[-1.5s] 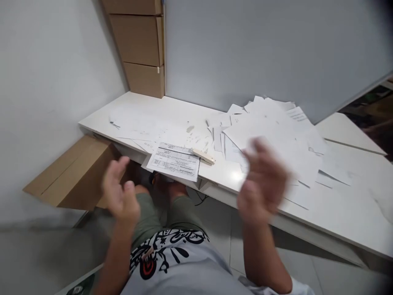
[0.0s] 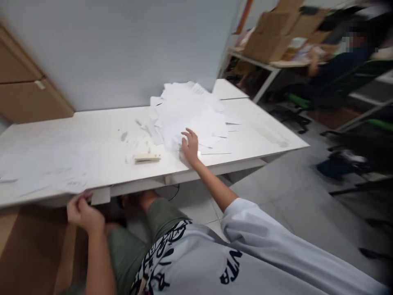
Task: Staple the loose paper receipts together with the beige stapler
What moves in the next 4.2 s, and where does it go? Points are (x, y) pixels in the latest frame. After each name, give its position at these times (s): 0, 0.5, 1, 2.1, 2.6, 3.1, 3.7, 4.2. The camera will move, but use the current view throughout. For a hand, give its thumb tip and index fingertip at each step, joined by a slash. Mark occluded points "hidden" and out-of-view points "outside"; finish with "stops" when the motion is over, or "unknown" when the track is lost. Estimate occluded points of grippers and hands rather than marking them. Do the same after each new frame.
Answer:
mostly blank white receipt: hidden hidden (118, 154) (123, 159) (124, 163) (119, 167) (77, 116) (180, 119)
right hand: (183, 142)/(179, 137) (152, 167)/(148, 154) (157, 158)/(150, 150) (151, 169)/(142, 157) (152, 173)/(141, 160) (153, 171)/(141, 158) (153, 169)/(140, 157) (153, 168)/(145, 165)

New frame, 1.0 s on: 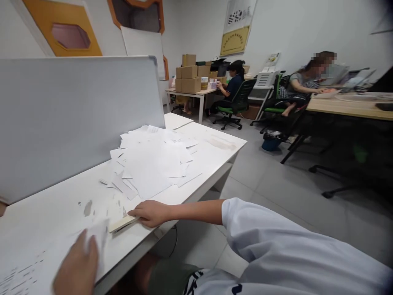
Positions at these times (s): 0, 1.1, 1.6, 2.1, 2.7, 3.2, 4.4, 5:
beige stapler: (123, 223) hidden hidden (119, 234) (117, 230) hidden (119, 240) (117, 235)
mostly blank white receipt: (86, 244) (95, 247) (98, 251) (92, 263) (8, 238) (149, 164) stops
printed receipt with gray band: (21, 270) (21, 270) (21, 270) (21, 270) (21, 270) (21, 270) (75, 258) (75, 259)
left hand: (99, 234)/(91, 228) (133, 234)/(114, 215) (130, 237)/(121, 219) (131, 251)/(109, 238) (41, 257)/(28, 253) (158, 183)/(151, 165) (94, 281)/(103, 260) (113, 261)/(109, 253)
right hand: (139, 220)/(128, 214) (136, 238)/(120, 228) (139, 243)/(120, 234) (139, 241)/(120, 232) (138, 237)/(118, 231) (138, 234)/(127, 235) (143, 233)/(120, 238) (141, 232)/(121, 234)

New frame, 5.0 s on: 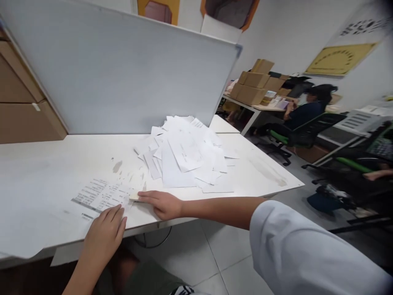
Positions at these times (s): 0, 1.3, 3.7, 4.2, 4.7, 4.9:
beige stapler: (136, 198) (135, 192) (149, 204) stops
printed receipt with gray band: (103, 199) (115, 198) (169, 160) (196, 158) (194, 187) (194, 187)
left hand: (124, 218)/(123, 209) (135, 197)/(137, 189) unknown
right hand: (155, 208)/(138, 199) (147, 207)/(136, 195) (191, 162)/(186, 157) (203, 163)/(216, 159) (182, 193)/(182, 179) (108, 258)/(91, 244)

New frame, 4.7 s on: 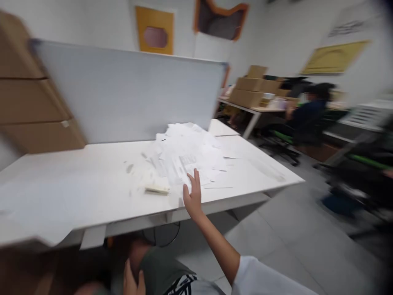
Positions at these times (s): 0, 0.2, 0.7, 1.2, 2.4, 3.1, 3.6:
receipt with printed table grid: hidden hidden (73, 217) (103, 216) (136, 226) (136, 229) (142, 221)
left hand: (138, 269)/(131, 262) (141, 281)/(134, 271) outside/(136, 286) (144, 289)/(142, 278) (142, 259)/(134, 246) (136, 268)/(133, 250) (135, 269)/(132, 250)
right hand: (185, 185)/(185, 174) (129, 231)/(117, 219) (68, 243)/(74, 222) (128, 214)/(124, 212) (154, 241)/(152, 232) (154, 243)/(153, 229) (158, 234)/(158, 226)

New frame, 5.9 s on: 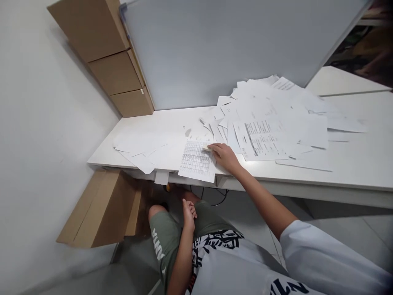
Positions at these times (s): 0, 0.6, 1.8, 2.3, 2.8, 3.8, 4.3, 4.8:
beige stapler: (209, 148) (209, 148) (209, 147) (208, 146) (207, 153) stops
receipt with printed table grid: (198, 160) (199, 160) (199, 159) (197, 151) (196, 156) (215, 121) (251, 119) (255, 127)
right hand: (213, 151)/(207, 147) (214, 150)/(208, 145) (214, 149)/(209, 147) (212, 149)/(207, 147) (210, 156)/(206, 155) (207, 157)/(206, 155) (201, 159)/(205, 156) (204, 158)/(209, 158)

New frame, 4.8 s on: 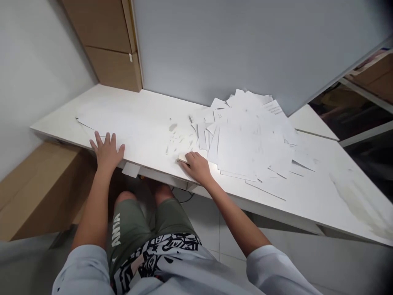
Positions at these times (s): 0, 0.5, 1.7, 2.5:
white receipt with faint print: (114, 125) (112, 125) (153, 145) (156, 152)
left hand: (126, 145)/(115, 134) (135, 135)/(129, 123) (163, 165)/(167, 153) (173, 170)/(178, 158)
right hand: (180, 161)/(185, 162) (179, 161)/(184, 162) (176, 158)/(184, 157) (177, 158)/(180, 153)

